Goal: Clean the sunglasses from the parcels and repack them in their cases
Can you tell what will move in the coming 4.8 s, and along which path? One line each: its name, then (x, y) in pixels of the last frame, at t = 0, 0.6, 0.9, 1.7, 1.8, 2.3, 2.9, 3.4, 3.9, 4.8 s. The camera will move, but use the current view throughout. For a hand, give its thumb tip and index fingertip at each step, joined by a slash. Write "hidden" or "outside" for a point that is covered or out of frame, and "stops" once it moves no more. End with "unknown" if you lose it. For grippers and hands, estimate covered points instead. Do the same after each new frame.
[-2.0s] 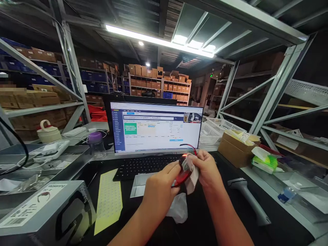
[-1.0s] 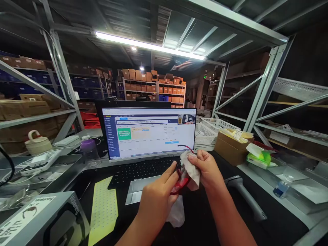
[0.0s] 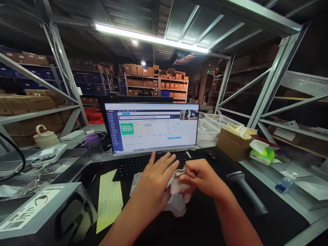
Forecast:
red sunglasses: (177, 174) (169, 183) (168, 183) (166, 184) (168, 184) (163, 165) (160, 167) (167, 171) (168, 174) hidden
light grey cleaning cloth: (180, 184) (192, 193) (171, 183) (182, 195) (187, 193) (195, 151) (167, 164) (180, 163) (181, 162) (216, 145)
left hand: (166, 182)/(180, 164) (162, 179)/(172, 169) (170, 183)/(177, 176) (164, 180)/(172, 169) (164, 181)/(173, 168) (153, 169)/(154, 157) (155, 172)/(156, 162) (164, 175)/(165, 171) (165, 174)/(166, 169) unknown
right hand: (178, 176)/(196, 178) (187, 185)/(206, 177) (171, 177)/(187, 183) (180, 189)/(199, 177) (187, 183)/(204, 174) (201, 140)/(198, 141) (165, 173)/(178, 188) (179, 161)/(189, 176) (180, 159)/(191, 173) (211, 152)/(222, 167)

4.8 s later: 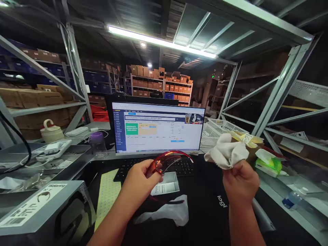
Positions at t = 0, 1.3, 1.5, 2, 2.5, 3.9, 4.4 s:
red sunglasses: hidden (172, 187) (172, 190) (163, 174) (170, 188) (174, 194) (178, 181)
light grey cleaning cloth: (225, 152) (183, 182) (184, 183) (219, 155) (203, 177) (191, 213) (183, 193)
right hand: (220, 159)/(231, 177) (183, 193)/(183, 200) (184, 198)/(186, 204) (210, 156)/(219, 171) (202, 177)/(218, 180) (190, 225)/(212, 200) (176, 208)/(203, 196)

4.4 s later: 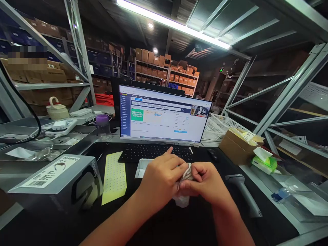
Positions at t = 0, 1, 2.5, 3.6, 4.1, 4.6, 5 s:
red sunglasses: (183, 165) (191, 148) (190, 152) (186, 164) (178, 166) (185, 181) (183, 182)
light grey cleaning cloth: (187, 176) (195, 161) (184, 175) (194, 165) (217, 151) (190, 177) (192, 180)
left hand: (180, 171)/(188, 169) (166, 156)/(173, 141) (178, 169)/(187, 162) (178, 163)/(185, 162) (170, 162)/(173, 165) (181, 176)/(185, 182) (179, 173)/(182, 181)
right hand: (181, 187)/(204, 181) (195, 161)/(211, 168) (183, 169)/(198, 173) (198, 158)/(209, 165) (220, 149)/(231, 157) (194, 178)/(202, 177) (192, 184)/(207, 173)

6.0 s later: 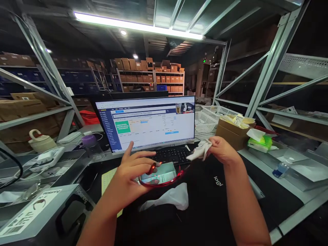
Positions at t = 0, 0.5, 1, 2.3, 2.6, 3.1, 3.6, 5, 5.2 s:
red sunglasses: (158, 178) (131, 167) (155, 173) (140, 167) (105, 155) (138, 159) (175, 152) (178, 161) (178, 160)
light grey cleaning cloth: (200, 150) (182, 157) (166, 180) (164, 214) (186, 161) (191, 169) (196, 176) stops
left hand: (159, 177)/(158, 174) (125, 157)/(144, 162) (151, 161)/(162, 167) (136, 154)/(145, 162) (104, 152)/(116, 157) (137, 150)/(142, 153) (170, 185)/(170, 184) (150, 174)/(154, 174) (152, 174)/(155, 175)
right hand: (203, 151)/(216, 149) (188, 150)/(194, 154) (170, 180)/(180, 172) (153, 210)/(171, 188) (182, 162)/(190, 160) (170, 176)/(162, 167) (194, 143)/(190, 143) (188, 150)/(189, 158) (187, 154)/(187, 160)

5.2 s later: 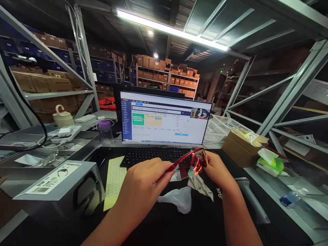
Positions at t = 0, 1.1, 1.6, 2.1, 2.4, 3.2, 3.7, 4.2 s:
red sunglasses: (193, 161) (180, 161) (209, 141) (224, 152) (219, 154) (219, 151) (227, 149) (219, 152)
translucent white plastic sleeve: (178, 199) (178, 199) (178, 199) (176, 221) (170, 203) (159, 197) (165, 187) (160, 187)
left hand: (171, 169)/(172, 171) (163, 156)/(161, 159) (180, 177)/(177, 173) (157, 235)/(163, 235) (161, 213)/(153, 223) (186, 203)/(187, 199) (183, 175)/(181, 178) (155, 172)/(149, 174)
right hand: (199, 158)/(198, 164) (208, 174)/(200, 166) (221, 162)/(222, 164) (221, 167)/(222, 168) (218, 168)/(219, 169) (220, 166)/(221, 168) (227, 165)/(226, 167) (218, 172)/(218, 172)

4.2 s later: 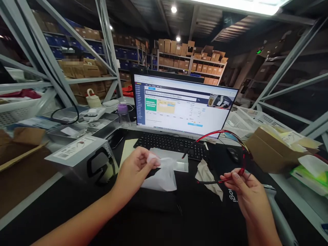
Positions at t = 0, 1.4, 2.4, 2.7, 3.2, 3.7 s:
red sunglasses: (237, 149) (219, 158) (175, 196) (184, 194) (223, 172) (194, 178)
translucent white plastic sleeve: (161, 175) (161, 182) (170, 184) (170, 184) (172, 180) (180, 179)
left hand: (157, 159)/(151, 160) (142, 180)/(144, 181) (159, 189)/(164, 188) (172, 191)/(171, 193) (174, 180)/(174, 172) (171, 179)/(174, 167)
right hand: (231, 172)/(232, 172) (212, 184)/(210, 183) (204, 197)/(196, 198) (205, 194)/(204, 194) (237, 175)/(237, 172) (205, 180)/(204, 177)

